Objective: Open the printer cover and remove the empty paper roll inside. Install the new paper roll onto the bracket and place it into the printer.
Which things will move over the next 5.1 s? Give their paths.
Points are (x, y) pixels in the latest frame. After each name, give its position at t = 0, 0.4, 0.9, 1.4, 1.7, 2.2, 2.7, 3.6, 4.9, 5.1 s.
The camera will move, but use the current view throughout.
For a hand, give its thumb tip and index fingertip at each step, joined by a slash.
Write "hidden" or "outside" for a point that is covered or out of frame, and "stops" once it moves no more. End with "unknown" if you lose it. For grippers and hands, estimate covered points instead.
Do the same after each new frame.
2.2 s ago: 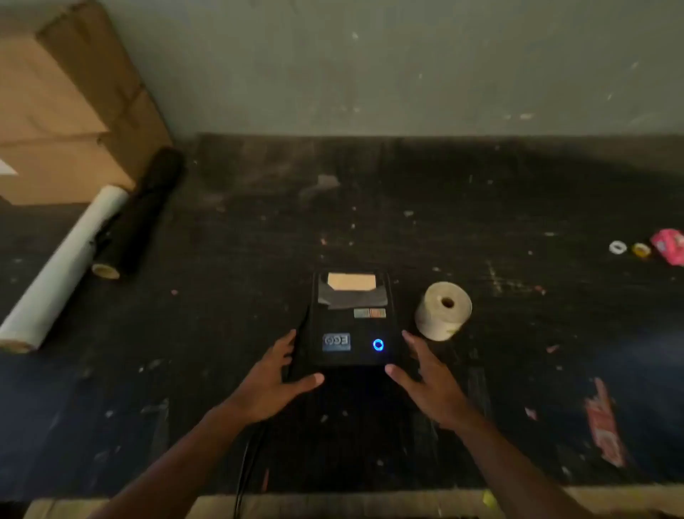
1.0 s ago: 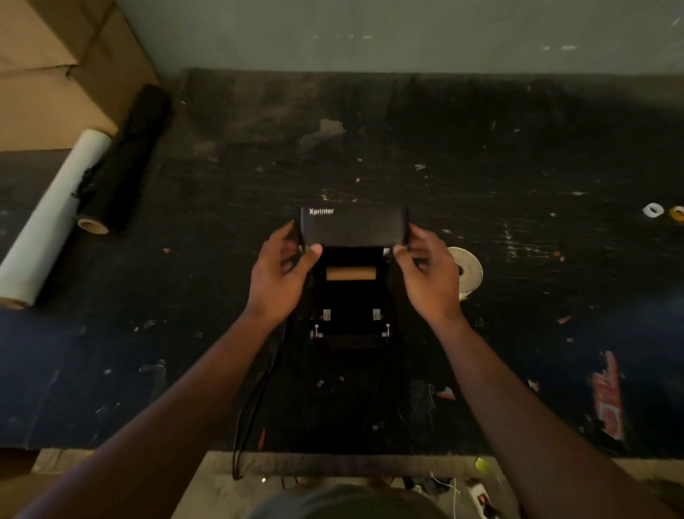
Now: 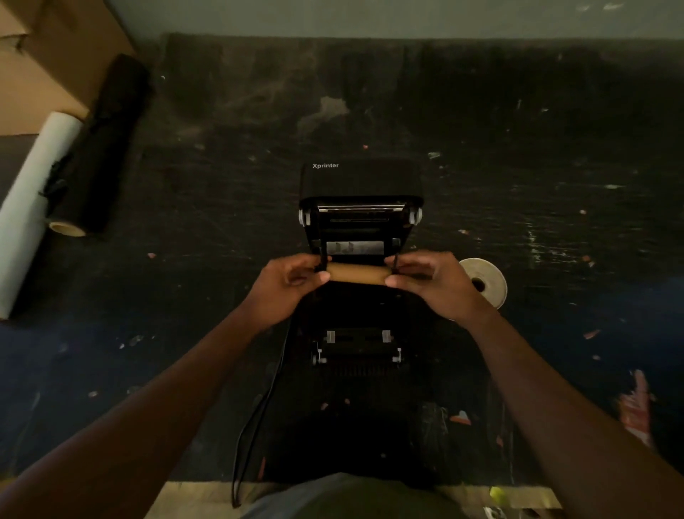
empty cardboard core: (358, 274) (374, 335) (412, 369) (472, 395) (533, 414) (518, 413) (488, 391) hidden (484, 388) (484, 388)
white paper roll: (484, 284) (484, 284) (484, 284) (484, 284) (484, 284) (484, 284) (474, 289) (484, 341) (356, 383) (358, 370)
black roll spindle: (325, 270) (338, 331) (413, 372) (435, 384) (459, 362) (463, 376) (463, 376) hidden (455, 345) (483, 346)
black spindle end disc: (394, 268) (428, 337) (492, 371) (495, 375) stops
small yellow-green sticker: hidden hidden (478, 316) (478, 316) (478, 316) (478, 316) (482, 327) (491, 353) (482, 393) (482, 393)
left hand: (324, 280)/(328, 263) (341, 334)/(342, 321) (381, 369)/(376, 350) (416, 377)/(422, 362) (433, 343)/(425, 323) (468, 333)/(459, 312) (485, 317)/(469, 286) (493, 338)/(475, 335) (335, 399)/(324, 362) (333, 382)/(322, 351)
right hand: (387, 284)/(386, 261) (424, 339)/(424, 327) (481, 379)/(497, 357) (503, 409)/(497, 390) (563, 435)/(558, 419) (542, 434)/(543, 423) (495, 411)/(509, 403) (506, 363)/(518, 361) (469, 318)/(461, 307) (511, 324)/(520, 317)

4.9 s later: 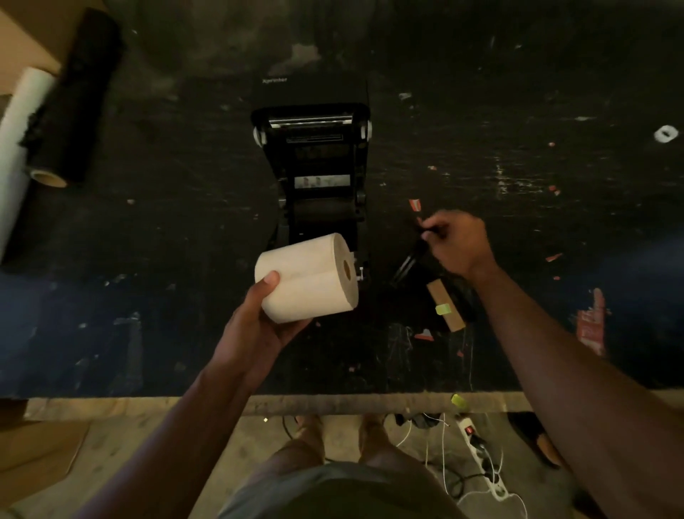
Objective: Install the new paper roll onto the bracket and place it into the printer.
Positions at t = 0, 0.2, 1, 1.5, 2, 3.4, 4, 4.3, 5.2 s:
white paper roll: (307, 278) (310, 269) (351, 261) (396, 261) (485, 264) (554, 306) (473, 284) (427, 280) (309, 217)
black roll spindle: (413, 260) (422, 237) (435, 265) (446, 271) (450, 246) (525, 284) hidden hidden hidden
black spindle end disc: (455, 293) (455, 293) hidden hidden hidden (513, 236) (441, 258) (390, 265) hidden
left hand: (279, 280)/(282, 268) (280, 269)/(281, 260) (329, 259)/(325, 247) (382, 247)/(366, 252) (494, 251)/(442, 237) (496, 251)/(496, 240) (427, 273)/(430, 255) (381, 274)/(385, 254) (289, 244)/(272, 214)
right hand: (427, 237)/(420, 227) (453, 223)/(457, 209) (463, 261)/(472, 247) (448, 274)/(449, 264) (518, 265)/(505, 267) (597, 310)/(581, 310) (504, 280)/(500, 284) (456, 272)/(453, 278) (330, 220)/(344, 205)

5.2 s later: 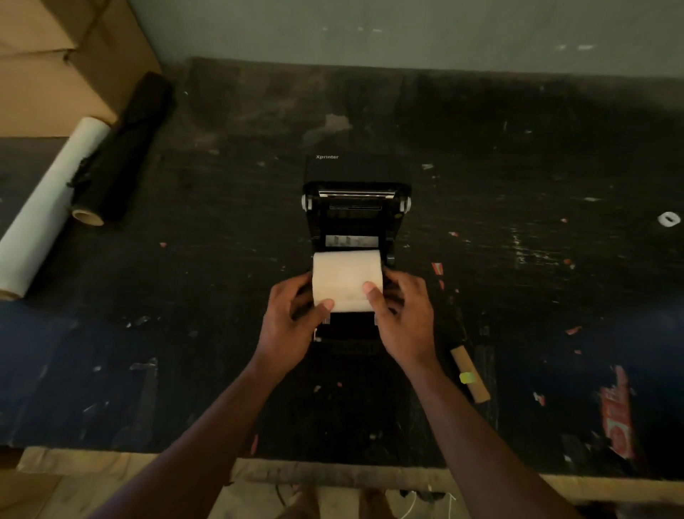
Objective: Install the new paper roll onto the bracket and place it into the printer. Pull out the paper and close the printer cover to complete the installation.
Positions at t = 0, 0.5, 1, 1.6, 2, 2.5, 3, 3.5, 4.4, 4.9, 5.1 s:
left hand: (326, 305)/(311, 274) (338, 290)/(322, 265) (336, 289)/(325, 267) (328, 284)/(325, 281) (332, 305)/(324, 300) (332, 306)/(327, 304) (328, 311)/(318, 306) (325, 311)/(313, 296) (344, 357)/(349, 330) (335, 350)/(343, 335) (331, 355)/(342, 349)
right hand: (369, 286)/(380, 271) (374, 276)/(383, 266) (372, 278)/(384, 270) (373, 285)/(377, 281) (373, 308)/(379, 302) (374, 306)/(378, 301) (377, 313)/(382, 306) (361, 341)/(359, 318) (361, 343)/(362, 337) (362, 348)/(360, 345) (375, 360)/(367, 353)

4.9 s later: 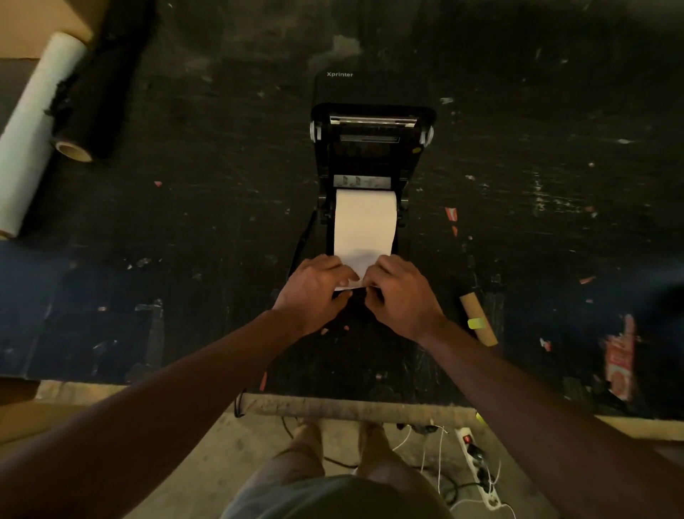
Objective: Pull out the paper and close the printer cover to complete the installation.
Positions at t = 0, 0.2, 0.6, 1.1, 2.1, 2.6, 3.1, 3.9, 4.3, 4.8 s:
black printer cover: (373, 118) (373, 118) (373, 118) (373, 118) (373, 118) (373, 157) (365, 230) stops
white paper roll: (366, 223) (366, 223) (365, 227) (366, 234) (362, 422) stops
left hand: (344, 293)/(352, 279) (340, 298)/(351, 293) (328, 326)/(339, 319) (331, 310)/(337, 302) (301, 151)/(300, 138) (321, 140)/(317, 142) (317, 279)/(305, 245) (317, 283)/(308, 253) stops
right hand: (371, 292)/(370, 289) (385, 304)/(377, 297) (388, 335)/(385, 313) (391, 314)/(390, 311) (444, 124)/(448, 122) (429, 129)/(431, 138) (408, 283)/(424, 254) (405, 288)/(419, 260) stops

